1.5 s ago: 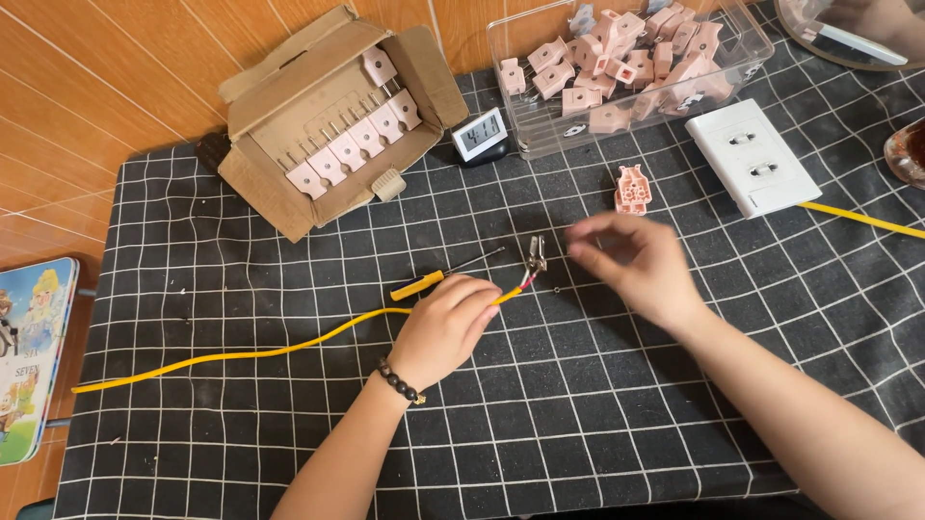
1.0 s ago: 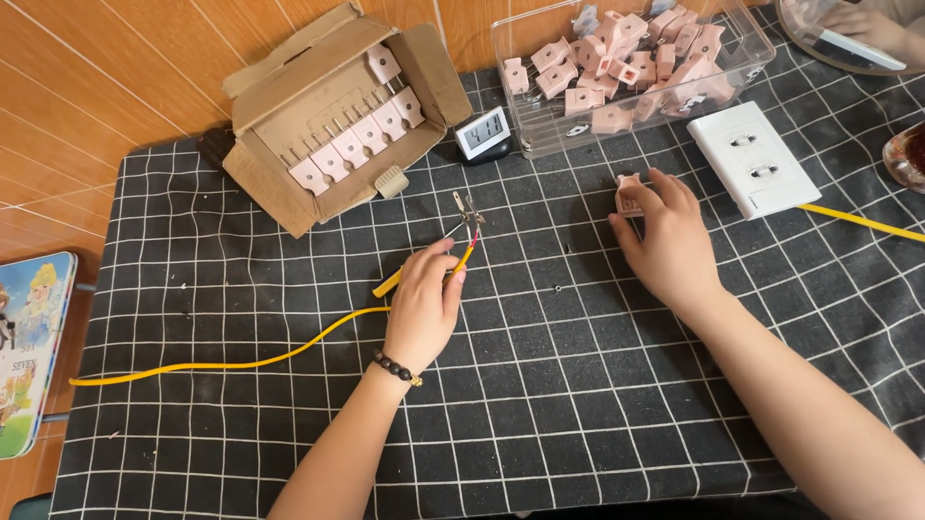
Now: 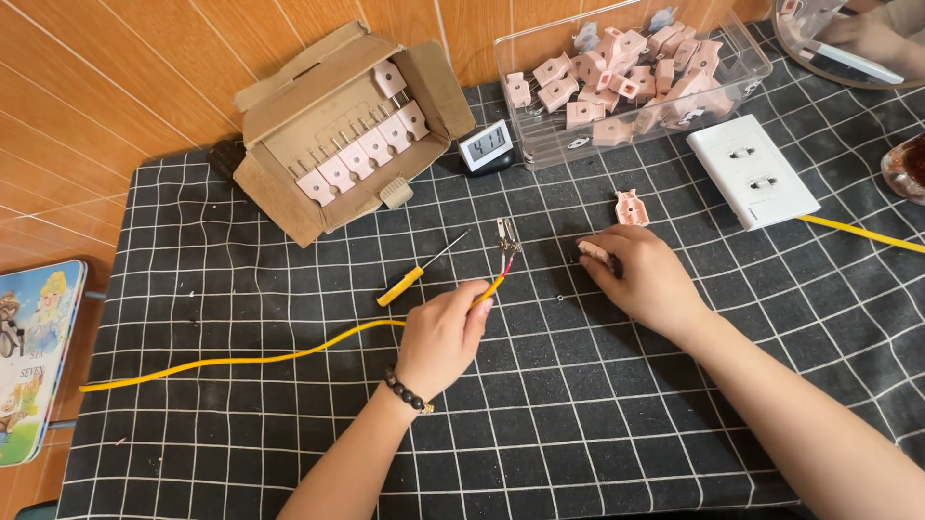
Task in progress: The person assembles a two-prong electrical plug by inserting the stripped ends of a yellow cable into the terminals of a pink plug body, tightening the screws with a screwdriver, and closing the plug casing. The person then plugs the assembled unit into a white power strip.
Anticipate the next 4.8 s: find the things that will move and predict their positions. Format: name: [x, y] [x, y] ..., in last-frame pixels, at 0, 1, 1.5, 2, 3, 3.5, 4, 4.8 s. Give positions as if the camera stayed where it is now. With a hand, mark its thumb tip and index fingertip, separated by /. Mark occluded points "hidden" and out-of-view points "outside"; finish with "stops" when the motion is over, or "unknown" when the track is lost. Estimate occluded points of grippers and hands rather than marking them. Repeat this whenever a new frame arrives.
yellow cable with metal prongs: [306, 352] [320, 380] [322, 381] [323, 382] [325, 378] [324, 377] [323, 389] [325, 354]
pink plug body half: [594, 253] [560, 281] [560, 283] [562, 287] [558, 293] [557, 294] [533, 322] [555, 292]
left hand: [488, 303]/[488, 287] [511, 336]/[527, 307] [510, 340]/[526, 313] [510, 345]/[529, 315] [509, 345]/[546, 316] [510, 347]/[548, 320] [514, 309]/[516, 296] [532, 337]/[539, 318]
right hand: [587, 261]/[580, 244] [552, 303]/[531, 275] [546, 307]/[539, 271] [545, 294]/[538, 284] [559, 283]/[532, 271] [552, 289]/[526, 284] [525, 323]/[506, 323] [548, 282]/[525, 282]

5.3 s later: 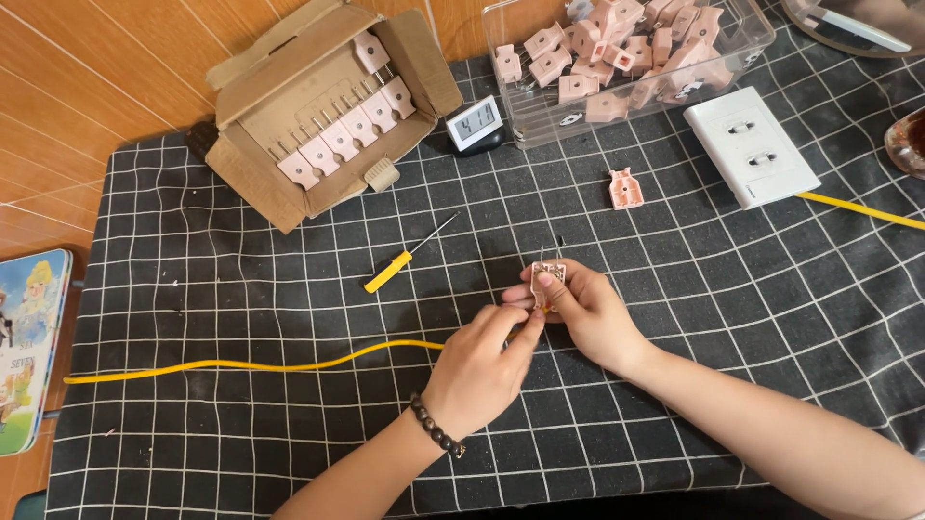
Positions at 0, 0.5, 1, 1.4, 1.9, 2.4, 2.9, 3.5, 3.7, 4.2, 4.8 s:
yellow cable with metal prongs: [312, 367] [288, 372] [307, 375] [314, 364] [311, 365] [314, 360] [312, 378] [300, 381] [289, 383] [299, 378] [304, 361]
pink plug body half: [548, 282] [541, 287] [538, 287] [548, 282] [543, 292] [540, 288] [540, 320] [516, 397] [512, 411] [532, 315] [539, 297]
pink plug cover half: [624, 189] [630, 188] [526, 201] [488, 271] [542, 287] [538, 283] [541, 314] [519, 385] [512, 399] [529, 310] [536, 294]
left hand: [528, 335]/[541, 309] [623, 223]/[629, 193] [522, 209]/[525, 201] [481, 295]/[490, 263] [540, 313]/[548, 280] [532, 311]/[542, 279] [521, 302]/[530, 262] [525, 317]/[534, 298] [499, 315]/[515, 312] [491, 286]/[507, 274] [521, 305]/[533, 298]
right hand: [543, 278]/[523, 278] [537, 279]/[519, 291] [531, 283]/[509, 288] [540, 276]/[518, 276] [542, 288]/[523, 281] [543, 288]/[518, 281] [509, 342]/[503, 320] [512, 404]/[494, 386] [511, 413]/[490, 396] [517, 339]/[506, 312] [521, 320]/[529, 259]

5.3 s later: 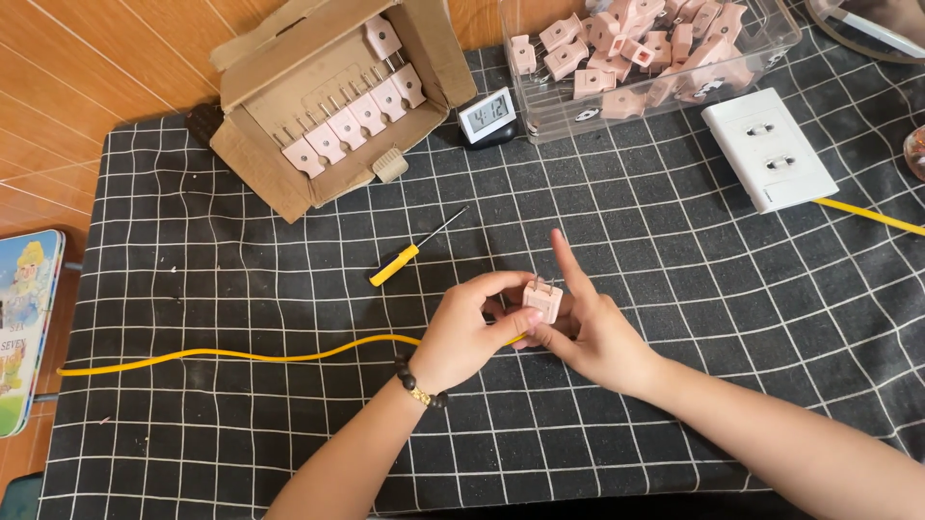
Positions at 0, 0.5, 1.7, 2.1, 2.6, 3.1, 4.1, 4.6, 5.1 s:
yellow cable with metal prongs: [306, 358] [303, 359] [304, 361] [304, 360] [305, 360] [301, 346] [311, 327] stops
pink plug body half: [542, 302] [517, 278] [530, 283] [530, 282] [535, 285] [574, 249] [577, 234] stops
pink plug cover half: [542, 299] [516, 278] [530, 285] [530, 283] [534, 288] [574, 252] [570, 239] stops
yellow-handled screwdriver: [409, 253] [409, 253] [409, 253] [409, 253] [409, 253] [414, 249] [494, 285] [496, 278] [489, 280]
left hand: [538, 312]/[536, 277] [520, 282]/[512, 258] [530, 296]/[521, 272] [532, 296]/[519, 272] [534, 301]/[524, 271] [405, 271]/[407, 246] [501, 295]/[502, 274] [488, 293]/[504, 278] [491, 285]/[490, 276]
right hand: [533, 330]/[561, 233] [546, 310]/[538, 306] [526, 315]/[523, 286] [530, 311]/[527, 281] [528, 320]/[533, 298] [561, 270]/[569, 264] [562, 259]/[578, 244] [559, 255]/[572, 243] [554, 259]/[565, 247]

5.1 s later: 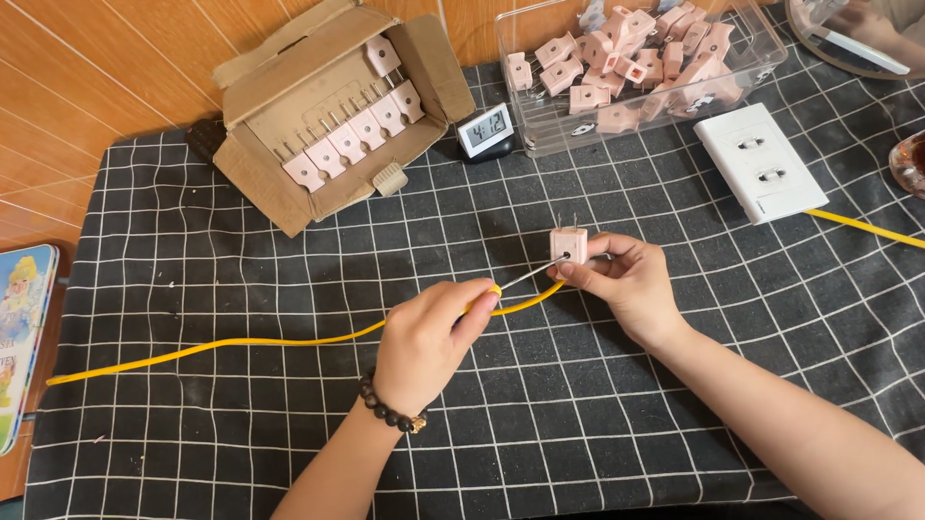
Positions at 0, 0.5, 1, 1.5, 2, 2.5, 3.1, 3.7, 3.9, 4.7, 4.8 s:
yellow-handled screwdriver: [491, 292] [491, 289] [501, 290] [497, 283] [500, 284] [509, 279] [495, 281] [496, 285] [510, 279] [498, 289] [495, 290]
left hand: [492, 297]/[492, 288] [491, 301]/[489, 277] [513, 310]/[510, 262] [494, 294]/[495, 273] [493, 299]/[508, 292] [505, 296]/[514, 278] [490, 286]/[489, 267] [496, 294]/[496, 263] [494, 296]/[508, 277] [497, 303]/[514, 297] [504, 295]/[498, 257]

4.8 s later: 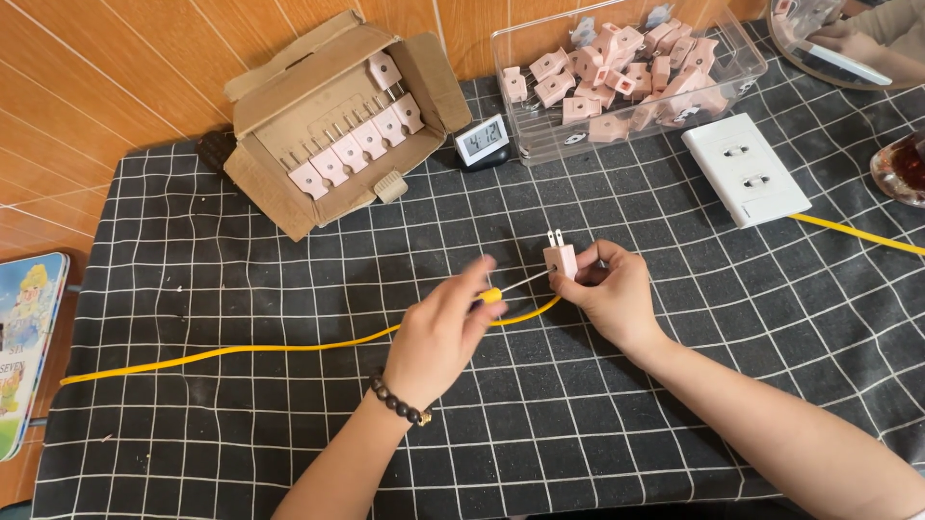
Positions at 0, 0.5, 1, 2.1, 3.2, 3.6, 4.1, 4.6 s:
yellow cable with metal prongs: [315, 347] [315, 349] [320, 342] [296, 366] [301, 384] [303, 375] stops
pink plug body half: [565, 260] [562, 262] [569, 259] [509, 299] [509, 302] [509, 303] [515, 326] [514, 324]
pink plug cover half: [556, 263] [555, 265] [563, 261] [509, 296] [507, 299] [507, 300] [512, 322] [512, 319]
yellow-handled screwdriver: [490, 296] [489, 293] [444, 266] [449, 280] stops
white power strip: [746, 168] [746, 168] [746, 168] [746, 168] [549, 320] stops
left hand: [500, 302]/[494, 265] [484, 297]/[484, 274] [438, 276]/[445, 258] [495, 310]/[498, 284] [527, 321]/[517, 299] [525, 322]/[515, 303] [518, 363]/[514, 283] [517, 361]/[514, 281]
right hand: [547, 281]/[572, 271] [545, 283]/[569, 273] [550, 283]/[565, 229] [652, 209]/[707, 157] [563, 366]/[544, 281] [560, 368]/[545, 280] [566, 368]/[550, 281] [567, 364]/[545, 268]

